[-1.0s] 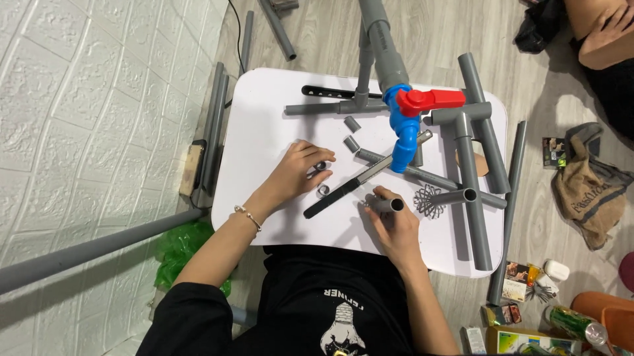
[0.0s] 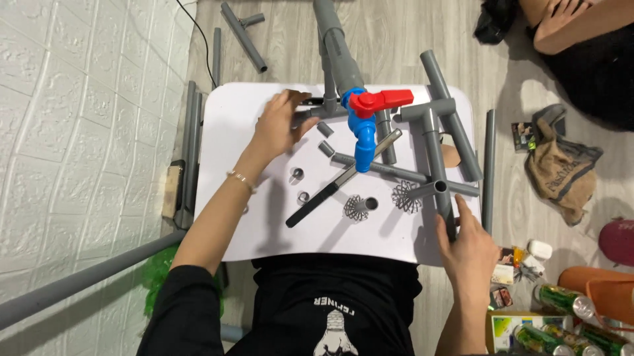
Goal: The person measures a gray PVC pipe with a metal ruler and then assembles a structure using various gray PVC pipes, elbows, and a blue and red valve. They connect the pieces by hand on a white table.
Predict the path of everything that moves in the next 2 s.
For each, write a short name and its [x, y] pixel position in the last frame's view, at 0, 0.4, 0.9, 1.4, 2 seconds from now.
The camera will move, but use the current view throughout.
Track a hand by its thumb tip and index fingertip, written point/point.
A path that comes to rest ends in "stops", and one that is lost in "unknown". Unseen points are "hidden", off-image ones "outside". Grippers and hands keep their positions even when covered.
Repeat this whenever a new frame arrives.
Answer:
gray pipe assembly with blue and red valve: [349, 84] [317, 87] [317, 91] [310, 98] [309, 99]
T-shaped gray PVC pipe assembly: [436, 160] [424, 164] [410, 156] [409, 154] [402, 152]
left hand: [319, 121]/[308, 96] [304, 119]/[298, 107] [291, 118]/[288, 115] [293, 121]/[291, 115] [296, 126]/[290, 117]
right hand: [440, 219]/[460, 196] [432, 223]/[443, 200] [425, 209]/[433, 202] [428, 208]/[429, 203] [418, 205]/[418, 219]

